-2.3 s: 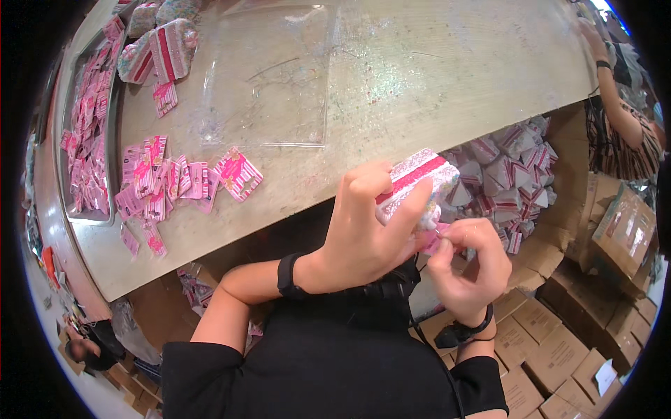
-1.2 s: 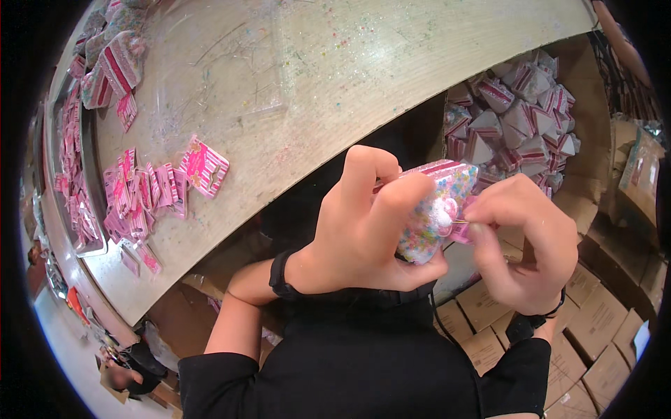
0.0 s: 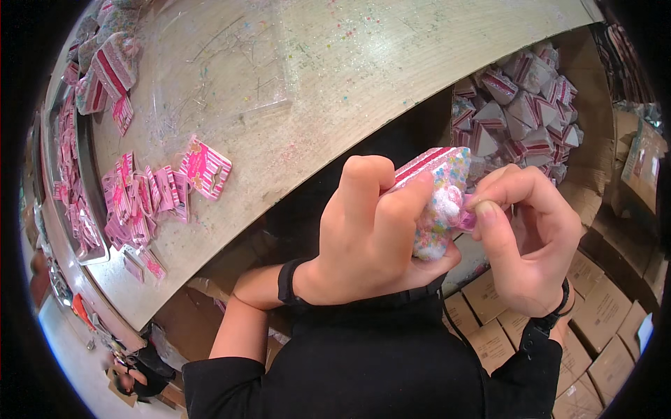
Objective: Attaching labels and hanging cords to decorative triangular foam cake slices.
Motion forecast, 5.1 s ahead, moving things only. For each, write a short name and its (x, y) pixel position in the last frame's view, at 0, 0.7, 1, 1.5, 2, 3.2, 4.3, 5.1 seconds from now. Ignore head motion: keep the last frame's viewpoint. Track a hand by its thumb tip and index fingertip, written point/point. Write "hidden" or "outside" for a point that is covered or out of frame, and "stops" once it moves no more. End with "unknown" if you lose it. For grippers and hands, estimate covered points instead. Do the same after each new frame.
sprinkled triangular foam cake slice: (436, 199) (409, 111) (369, 84) (369, 84) (369, 84) (425, 103) (432, 98) (446, 100)
pink striped label card with cord: (467, 217) (462, 220) (466, 282) (471, 293) (497, 204) (500, 153) (505, 152) (503, 137)
left hand: (434, 222)/(432, 172) (398, 149)/(374, 83) (473, 234)/(462, 146) (461, 246)/(462, 234) (465, 236)/(439, 227) (413, 105)/(366, 60) (386, 105)/(373, 60) (389, 104)/(373, 60)
right hand: (477, 210)/(481, 202) (493, 224)/(496, 217) (480, 234)/(468, 226) (469, 245)/(462, 235) (445, 233)/(457, 226) (467, 109)/(435, 88) (442, 107)/(426, 94) unknown

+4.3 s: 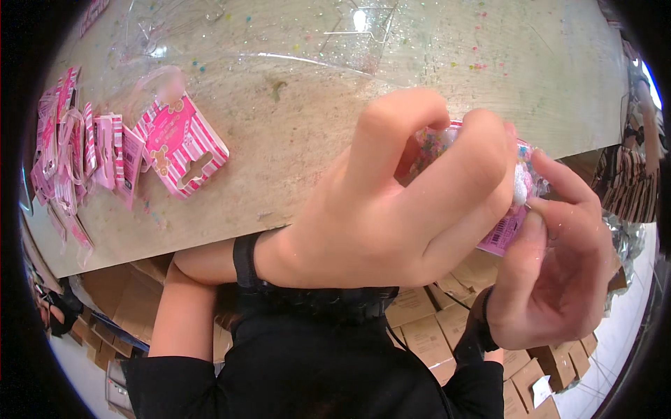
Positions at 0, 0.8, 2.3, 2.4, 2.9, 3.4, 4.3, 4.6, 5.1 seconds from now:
sprinkled triangular foam cake slice: (493, 173) (493, 172) (345, 149) (300, 237) (183, 322) hidden hidden hidden hidden
pink striped label card with cord: (503, 230) (507, 216) (383, 177) (350, 282) (175, 308) hidden hidden hidden hidden
sprinkled triangular foam cake slice: hidden hidden hidden hidden hidden (534, 273) (488, 86) (482, 76) (482, 76)
left hand: (465, 167)/(507, 136) (464, 165)/(508, 136) (400, 203)/(473, 114) (262, 259)/(189, 147) (126, 343)/(99, 309) (291, 299)/(360, 252) (183, 218)/(149, 235) (215, 234)/(180, 240) (224, 207)/(146, 143)

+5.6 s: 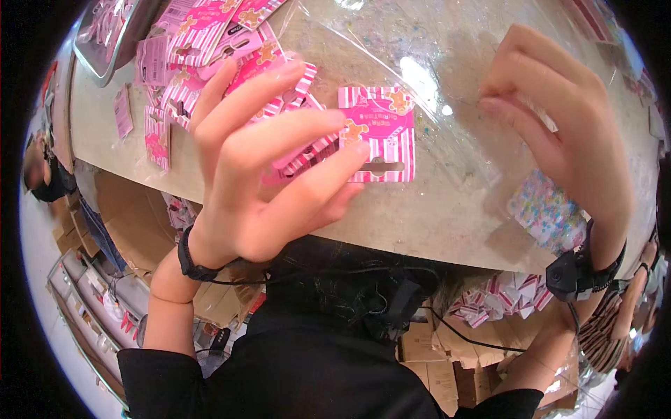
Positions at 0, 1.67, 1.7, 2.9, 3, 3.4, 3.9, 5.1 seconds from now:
pink striped label card with cord: (377, 134) (463, 264) (477, 262) (367, 242) (365, 240) hidden hidden hidden
left hand: (340, 178)/(352, 150) (372, 364)/(399, 322) (375, 358)/(406, 319) (359, 265)/(352, 271) (358, 264)/(345, 267) (357, 238)/(356, 252) (372, 250)/(368, 260) (480, 298)/(468, 294)
right hand: (491, 106)/(494, 85) (442, 308)/(455, 327) (440, 312)/(448, 332) (387, 290)/(393, 300) (385, 288)/(391, 295) (384, 269)/(388, 244) (383, 272)/(386, 265) (475, 292)/(505, 302)

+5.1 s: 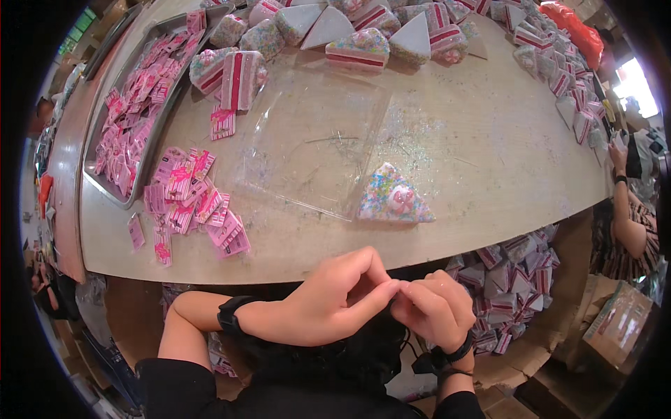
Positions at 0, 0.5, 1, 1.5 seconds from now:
left hand: (389, 290)/(380, 292) (393, 227)/(391, 182) stops
right hand: (393, 291)/(404, 279) (433, 211)/(438, 203) (423, 212)/(429, 206) (424, 211)/(428, 207)

